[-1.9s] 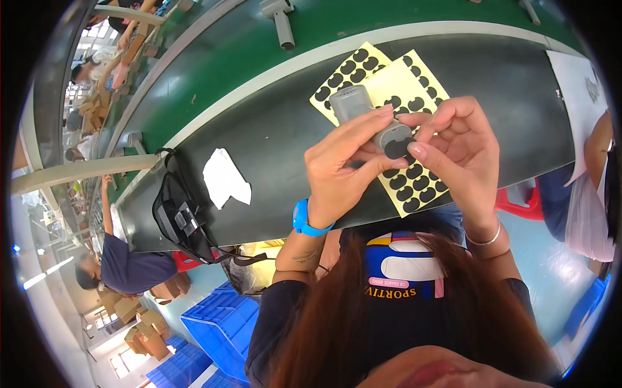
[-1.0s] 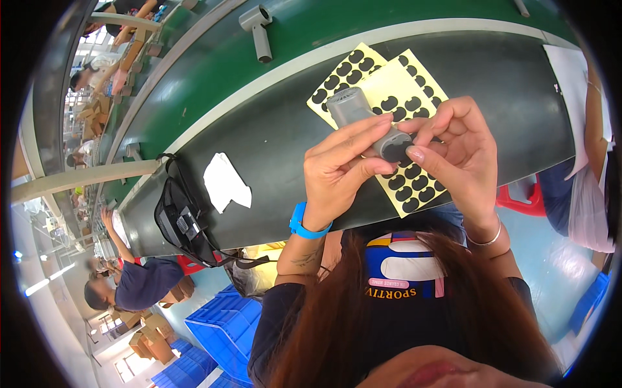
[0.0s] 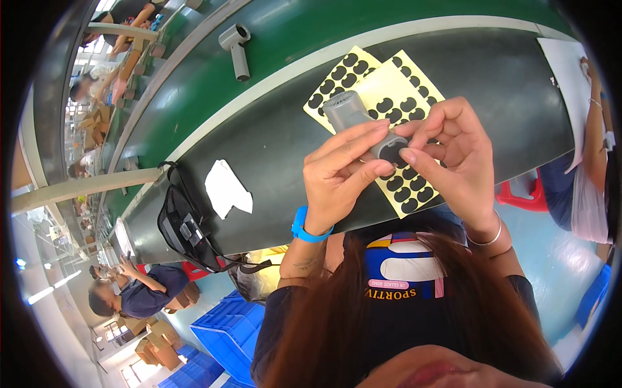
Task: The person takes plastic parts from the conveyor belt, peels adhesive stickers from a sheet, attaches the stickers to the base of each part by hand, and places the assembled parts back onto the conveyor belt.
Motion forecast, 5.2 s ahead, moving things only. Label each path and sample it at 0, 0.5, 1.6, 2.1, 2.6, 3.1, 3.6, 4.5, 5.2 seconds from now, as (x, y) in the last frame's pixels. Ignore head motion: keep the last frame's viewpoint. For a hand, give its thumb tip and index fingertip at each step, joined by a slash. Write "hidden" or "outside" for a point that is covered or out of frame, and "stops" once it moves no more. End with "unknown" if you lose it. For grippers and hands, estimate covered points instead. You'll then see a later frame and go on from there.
gray plastic handled housing: (361, 124) (361, 124) (219, 56) stops
gray plastic handled housing: hidden hidden outside outside outside (397, 74) (404, 116) (396, 121) (397, 120)
black oval sticker: hidden hidden (388, 79) (388, 82) outside (435, 23) (434, 92) (427, 157) (426, 156)
left hand: (383, 161)/(383, 128) (389, 162)/(388, 131) (310, 23)/(299, 8) (384, 119)/(369, 77) (386, 121)/(370, 79) (373, 109)/(351, 62) (400, 145)/(404, 116) (412, 169)/(418, 131) (413, 172)/(417, 132)
right hand: (407, 151)/(425, 126) (412, 147)/(425, 121) (422, 88)/(416, 75) (396, 83)/(400, 78) outside (410, 92)/(452, 27) (439, 147)/(445, 105) (444, 161)/(466, 118) (446, 158)/(468, 118)

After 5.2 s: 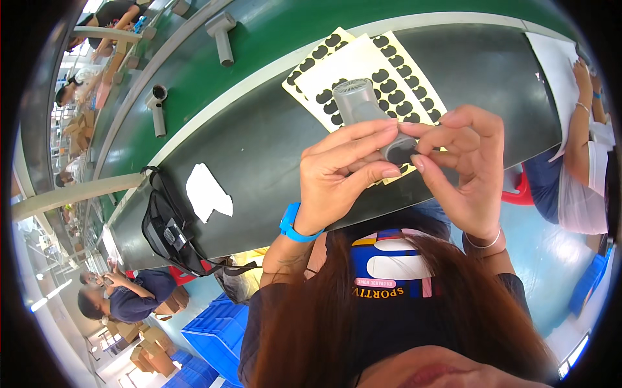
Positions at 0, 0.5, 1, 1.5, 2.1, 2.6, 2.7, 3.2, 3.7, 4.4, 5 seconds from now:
gray plastic handled housing: (223, 37) (223, 37) (223, 37) (223, 37) (223, 37) (223, 37) (130, 93) (133, 80) (142, 90) stops
gray plastic handled housing: (369, 118) (372, 116) (373, 117) (354, 114) outside outside stops
black oval sticker: (401, 154) (403, 155) (408, 156) (379, 152) hidden hidden hidden hidden hidden hidden hidden
left hand: (390, 170)/(393, 130) (390, 168)/(394, 132) (395, 168)/(400, 137) (374, 158)/(377, 126) (317, 16)/(313, 11) (196, 88)/(173, 87) (191, 88)/(173, 86) (192, 50)/(182, 44) (188, 82)/(186, 75) unknown
right hand: (424, 156)/(446, 114) (424, 159)/(444, 117) (430, 157)/(445, 118) (406, 142)/(425, 90) (376, 138)/(370, 105) (374, 134)/(370, 102) (379, 133)/(371, 103) (386, 135)/(376, 105) (379, 133)/(372, 101) (382, 120)/(376, 92) (381, 119)/(377, 92)

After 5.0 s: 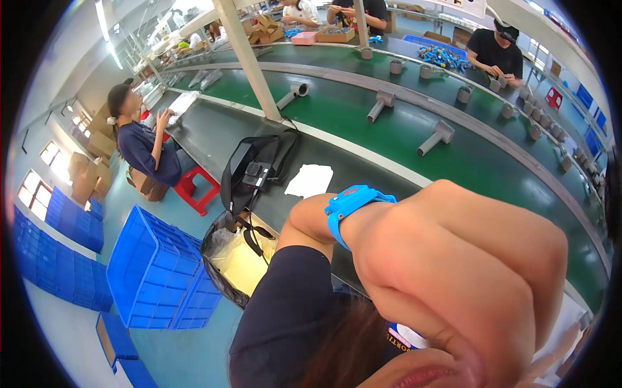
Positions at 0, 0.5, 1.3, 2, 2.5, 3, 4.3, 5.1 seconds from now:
gray plastic handled housing: (436, 138) (436, 138) (436, 138) (436, 138) (436, 138) (436, 138) (397, 107) (417, 101)
black oval sticker: hidden hidden hidden (467, 236) (467, 236) (461, 242) (492, 238) (485, 236)
yellow sheet of black stickers: (442, 245) (442, 245) (439, 248) (436, 250) (432, 254) stops
left hand: (485, 379)/(497, 353) outside/(465, 365) (504, 237)/(499, 226) (420, 248)/(422, 219) (422, 244)/(425, 214) (435, 270)/(450, 230) (391, 113)/(384, 103) (407, 129)/(397, 111)
right hand: (438, 264)/(450, 250) (436, 254)/(449, 235) (441, 279)/(452, 264) (458, 276)/(477, 264) (447, 280)/(464, 267) (462, 256)/(467, 251) (496, 256)/(495, 254) (491, 263)/(493, 260)

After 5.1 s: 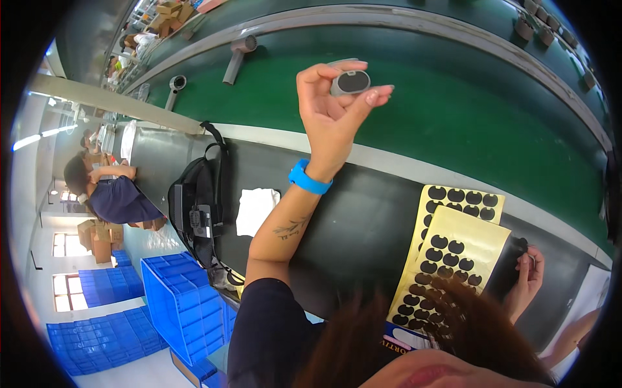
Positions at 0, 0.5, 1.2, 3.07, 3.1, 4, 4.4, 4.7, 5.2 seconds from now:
gray plastic handled housing: (348, 76) (381, 80) (383, 94) (398, 181) stops
gray plastic handled housing: hidden hidden hidden hidden hidden hidden (589, 197) (477, 291) (450, 298)
black oval sticker: (354, 81) (369, 104) (387, 120) hidden hidden hidden hidden hidden hidden
black oval sticker: (519, 245) (518, 245) (517, 243) (483, 254) (484, 253) (599, 176) hidden hidden outside
left hand: (370, 94)/(336, 65) (393, 114)/(380, 81) (407, 128)/(403, 113) (435, 266)/(453, 218) (435, 267)/(454, 218) unknown
right hand: (524, 257)/(526, 249) (521, 258)/(525, 250) (521, 257)/(524, 249) (482, 232)/(488, 225) (482, 233)/(490, 225) (575, 169)/(594, 169) unknown

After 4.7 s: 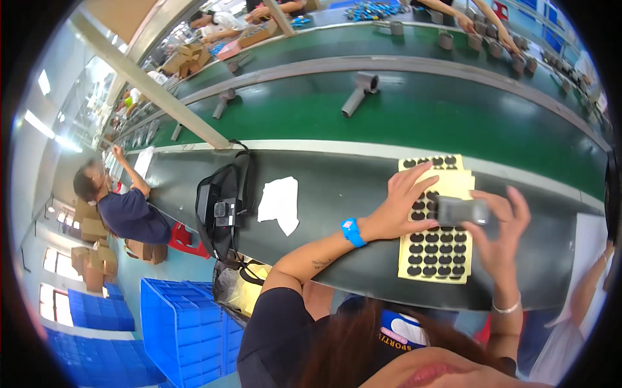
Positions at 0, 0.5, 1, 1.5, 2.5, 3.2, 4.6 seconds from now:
gray plastic handled housing: (459, 211) (440, 223) (430, 222) (435, 231) (435, 229) (436, 231) (437, 234)
black oval sticker: (554, 146) (475, 237) (454, 272) (454, 262) (451, 262) (452, 263) (455, 268)
left hand: (431, 224)/(437, 176) (442, 238)/(452, 214) (450, 240)/(447, 232) (449, 252)/(452, 241) (449, 251)/(452, 243) (449, 253)/(452, 245) (448, 257)/(453, 251)
right hand: (471, 224)/(485, 194) (481, 246)/(487, 238) (463, 273)/(472, 268) (461, 266)/(485, 240) (460, 264)/(482, 243) (458, 265)/(480, 244) (465, 271)/(492, 247)

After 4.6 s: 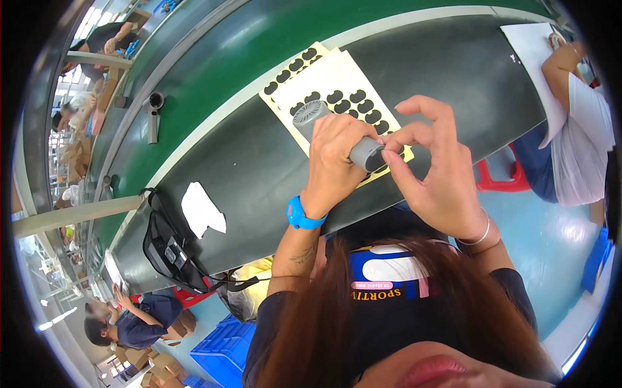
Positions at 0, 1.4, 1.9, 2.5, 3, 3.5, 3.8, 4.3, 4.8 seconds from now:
gray plastic handled housing: (338, 135) (305, 130) (271, 86) outside outside stops
black oval sticker: (376, 160) hidden (317, 131) hidden hidden hidden hidden hidden hidden
left hand: (374, 148)/(372, 139) (344, 150)/(336, 139) (321, 117)/(318, 96) (351, 101)/(327, 70) (342, 106)/(329, 76) (338, 93)/(324, 68) (340, 90)/(326, 65) (339, 92)/(325, 66) (346, 93)/(323, 63)
right hand: (395, 154)/(404, 108) (311, 178)/(316, 158) (329, 137)/(304, 113) (341, 13)/outside (271, 142)/(63, 194) unknown

